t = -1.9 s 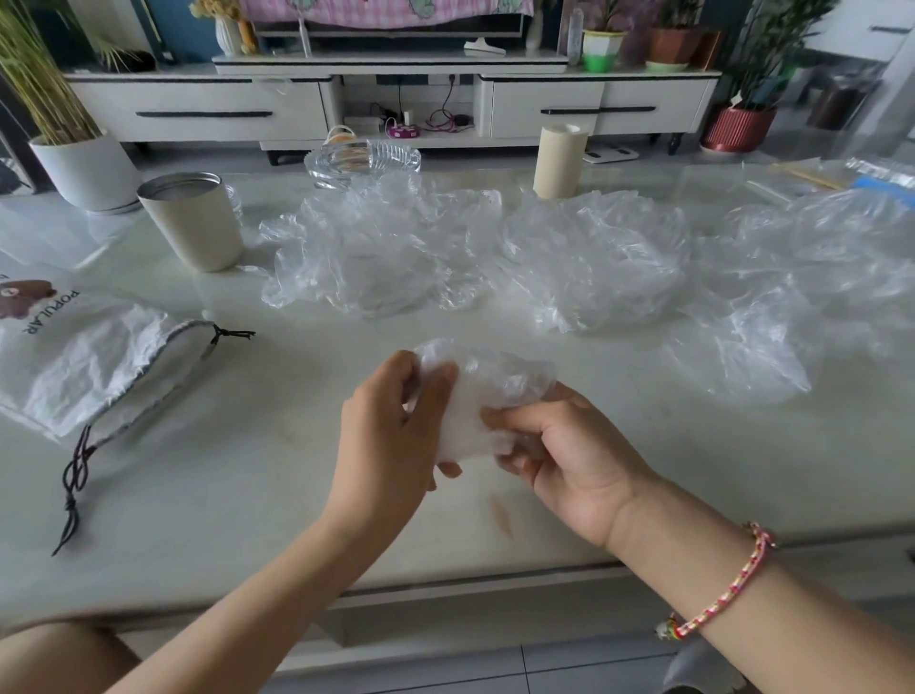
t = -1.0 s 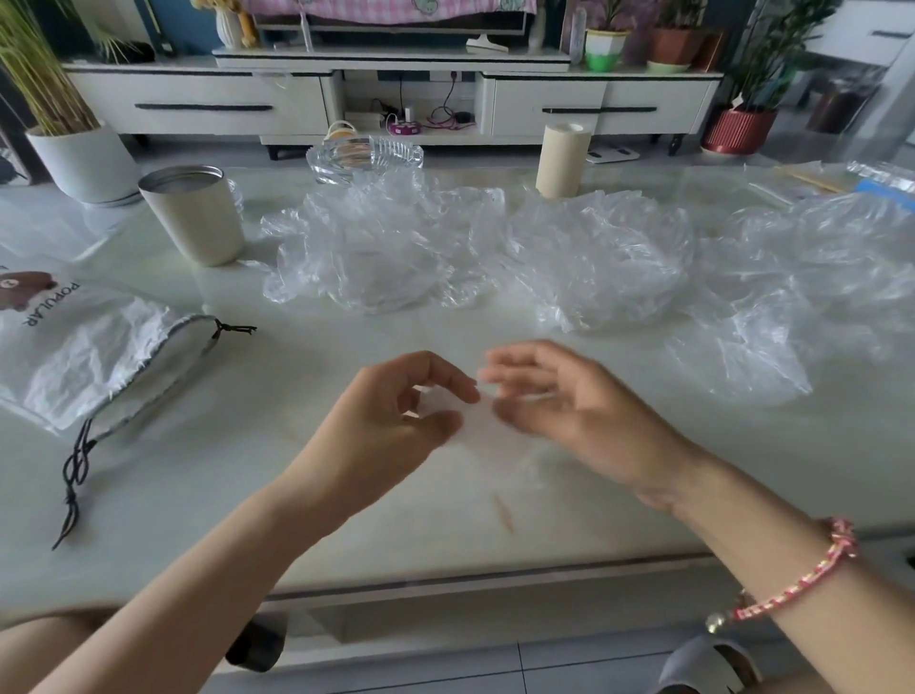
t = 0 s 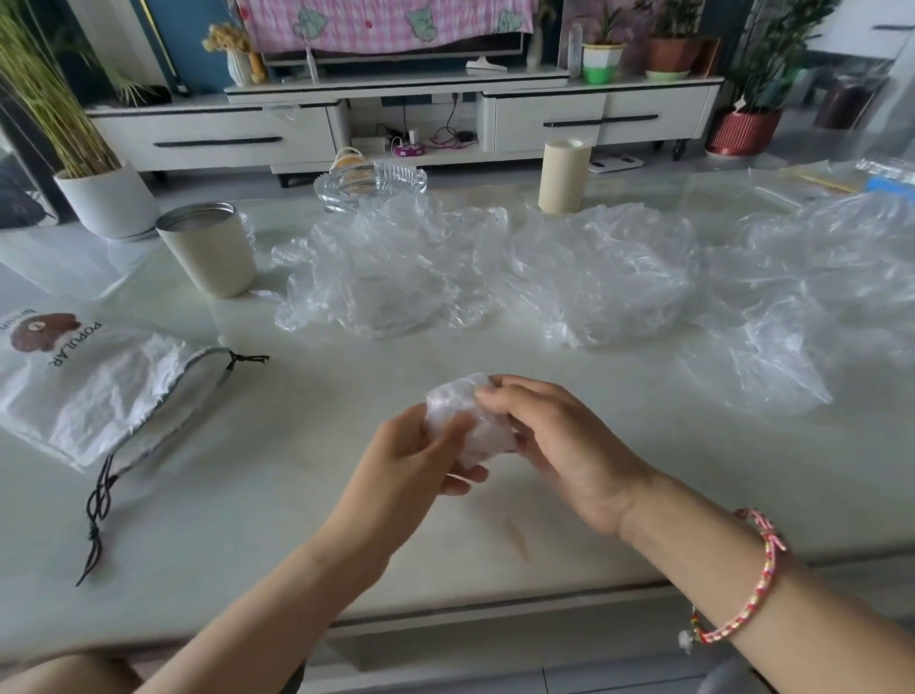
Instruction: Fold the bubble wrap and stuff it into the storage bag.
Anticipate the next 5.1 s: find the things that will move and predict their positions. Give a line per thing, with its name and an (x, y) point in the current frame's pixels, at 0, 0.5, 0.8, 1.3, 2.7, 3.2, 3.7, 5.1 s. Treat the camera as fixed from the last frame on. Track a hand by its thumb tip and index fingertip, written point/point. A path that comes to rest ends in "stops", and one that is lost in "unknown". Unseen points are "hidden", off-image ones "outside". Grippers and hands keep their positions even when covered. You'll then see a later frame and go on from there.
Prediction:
white drawstring bag with bear print: (97, 384) (97, 384) (97, 384) (167, 402) (110, 379) stops
clear plastic wrap piece: (469, 415) (431, 391) (369, 413) hidden hidden hidden hidden hidden
clear plastic wrap piece: hidden hidden hidden hidden hidden (425, 448) (420, 476) (362, 472)
clear plastic wrap piece: hidden hidden hidden hidden hidden hidden (523, 326) (488, 354)
left hand: (473, 409)/(487, 431) (301, 361)/(273, 325) (161, 421)/(122, 365) (246, 443)/(252, 369) (402, 335)/(394, 311) (396, 387)/(401, 392) (385, 402)/(385, 397) (386, 504)/(366, 444)
right hand: (470, 397)/(455, 423) (424, 398)/(451, 383) (370, 416)/(393, 387) (288, 445)/(292, 439) (496, 232)/(501, 190) (401, 538)/(376, 500) (506, 357)/(516, 322) (344, 456)/(340, 401)

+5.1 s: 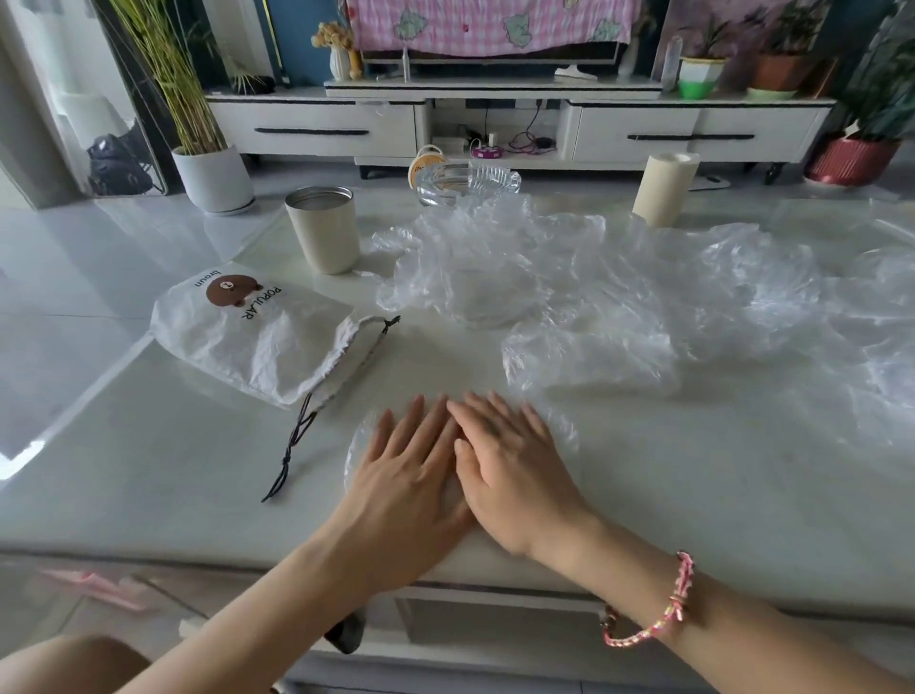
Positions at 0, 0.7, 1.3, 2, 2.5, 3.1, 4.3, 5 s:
clear plastic wrap piece: (460, 451) (478, 478) (454, 428) (484, 428) (586, 599) (592, 581) (574, 453) (579, 451)
left hand: (481, 484)/(459, 427) (451, 472)/(444, 472) (421, 397)/(384, 441) (429, 397)/(387, 406) (574, 487)/(538, 451) (574, 462)/(593, 484) (603, 439)/(589, 452) (560, 447)/(573, 450)
right hand: (457, 431)/(443, 382) (509, 539)/(509, 499) (485, 397)/(498, 425) (579, 391)/(582, 397) (541, 529)/(561, 514) (610, 468)/(606, 474) (565, 456)/(599, 510) (577, 463)/(571, 447)

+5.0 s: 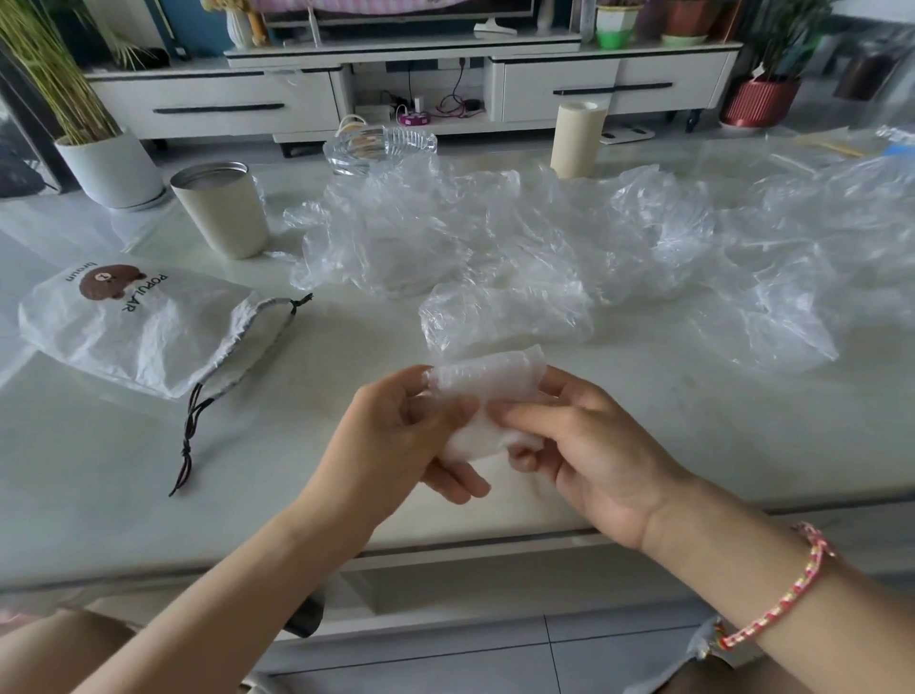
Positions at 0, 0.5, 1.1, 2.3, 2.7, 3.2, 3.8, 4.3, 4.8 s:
white drawstring bag with bear print: (144, 328) (144, 328) (144, 328) (203, 341) (283, 366) (157, 322) (167, 328) stops
clear plastic wrap piece: (486, 401) (471, 420) (421, 419) (320, 374) hidden hidden hidden hidden hidden
clear plastic wrap piece: (505, 312) (505, 312) (505, 312) (505, 312) (505, 312) (493, 311) (397, 385) (460, 405) (466, 409)
left hand: (468, 399)/(481, 401) (466, 404)/(474, 421) (412, 379)/(407, 394) (293, 353)/(310, 283) (388, 419)/(402, 357) (294, 347)/(260, 312) (329, 310)/(341, 348) (368, 336)/(365, 378) (376, 363)/(375, 389)
right hand: (486, 413)/(477, 398) (492, 431)/(485, 459) (411, 438)/(426, 428) (326, 368)/(342, 341) (404, 359)/(385, 321) (487, 325)/(476, 318) (418, 424)/(423, 338) (543, 305)/(541, 336) (514, 323)/(521, 337)

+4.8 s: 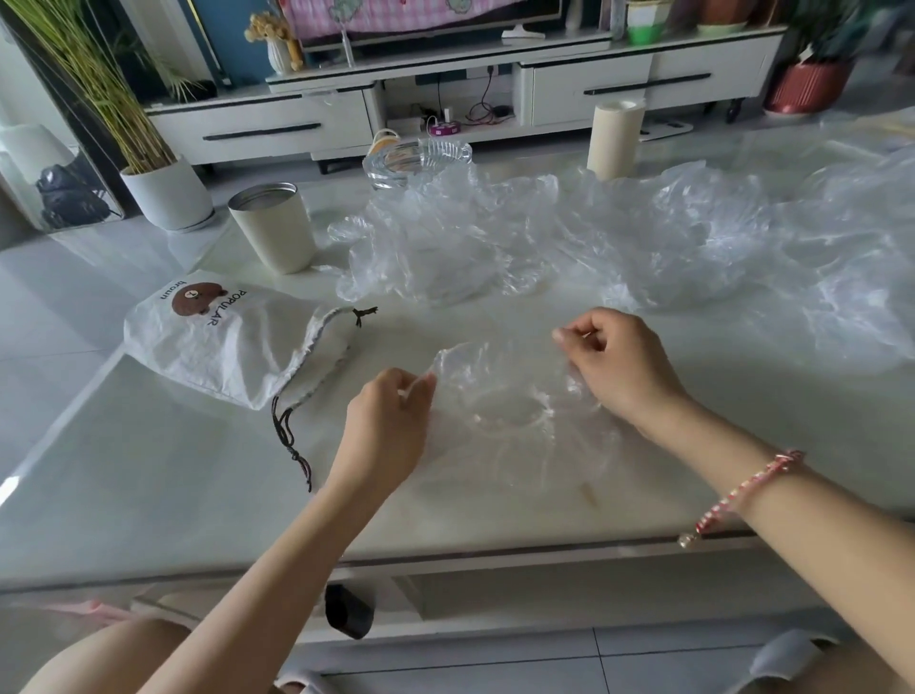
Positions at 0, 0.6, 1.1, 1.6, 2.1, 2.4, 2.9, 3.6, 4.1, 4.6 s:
clear plastic wrap piece: (515, 415) (518, 409) (515, 411) (521, 417) (522, 394) (513, 384) (517, 383) (628, 485) (560, 416) (565, 426)
left hand: (423, 370)/(423, 397) (494, 406)/(505, 368) (521, 442)/(481, 349) (472, 408)/(481, 424) (472, 423)/(474, 421) (456, 367)/(459, 394) (461, 361)/(414, 364) (591, 359)/(546, 351) (520, 316)/(520, 349) (511, 362)/(522, 363)
right hand: (559, 328)/(566, 342) (495, 423)/(496, 365) (538, 457)/(539, 360) (558, 474)/(564, 471) (551, 410)/(566, 413) (554, 380)/(569, 396) (556, 343)/(584, 345) (640, 408)/(584, 350) (552, 366)/(566, 365) (557, 366)/(543, 359)

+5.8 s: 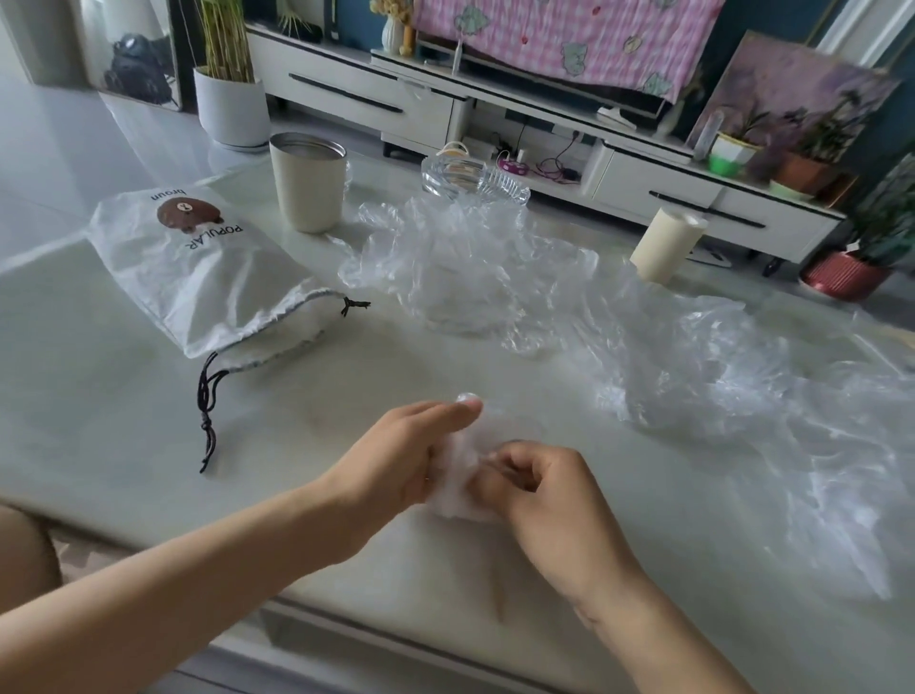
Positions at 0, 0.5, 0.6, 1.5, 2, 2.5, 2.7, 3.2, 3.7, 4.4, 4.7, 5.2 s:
white drawstring bag with bear print: (207, 272) (207, 272) (207, 272) (207, 272) (207, 272) (207, 272) (207, 272) (262, 292) (334, 336) (259, 291) stops
clear plastic wrap piece: (475, 465) (459, 423) (460, 422) (457, 452) (451, 428) (416, 390) (413, 379) (361, 394) hidden hidden hidden hidden
clear plastic wrap piece: hidden hidden hidden hidden hidden hidden hidden hidden hidden hidden (507, 409) (490, 444)
left hand: (494, 416)/(485, 442) (426, 361)/(416, 410) (430, 365)/(426, 410) (458, 403)/(465, 437) (448, 395)/(444, 398) (375, 391)/(395, 398) (310, 311)/(290, 256) (318, 323)/(333, 266) (404, 442)/(432, 383) (413, 360)/(402, 292) (446, 449)/(464, 395) (496, 506)/(470, 521)
right hand: (452, 458)/(467, 491) (462, 451)/(473, 466) (450, 444)/(483, 423) (479, 472)/(471, 485) (433, 425)/(440, 419) (409, 388)/(398, 387) (405, 365)/(401, 384) (351, 392)/(376, 380) (451, 381)/(440, 351) (576, 360)/(565, 339) (482, 443)/(458, 471) (518, 474)/(506, 492)

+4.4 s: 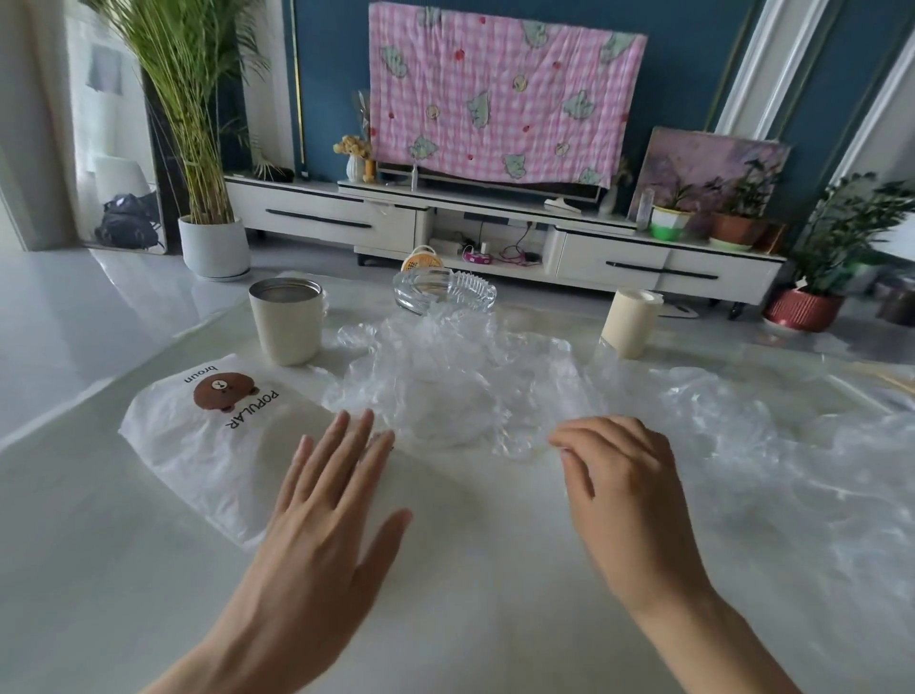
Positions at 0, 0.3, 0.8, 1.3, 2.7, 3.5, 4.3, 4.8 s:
clear plastic wrap piece: hidden (507, 546) (497, 579) (500, 600) (490, 625) (487, 628) (498, 605) outside
left hand: (405, 500)/(386, 426) (452, 591)/(462, 523) (514, 660)/(490, 675) (420, 521)/(435, 510) (473, 690)/(443, 574) (428, 604)/(423, 632) (437, 545)/(368, 579) (482, 628)/(433, 604)
right hand: (569, 465)/(553, 445) (487, 593)/(467, 628) (531, 616)/(524, 630) (508, 641)/(606, 493) (520, 675)/(515, 538) (525, 671)/(526, 646) (598, 577)/(604, 582) (477, 692)/(478, 660)

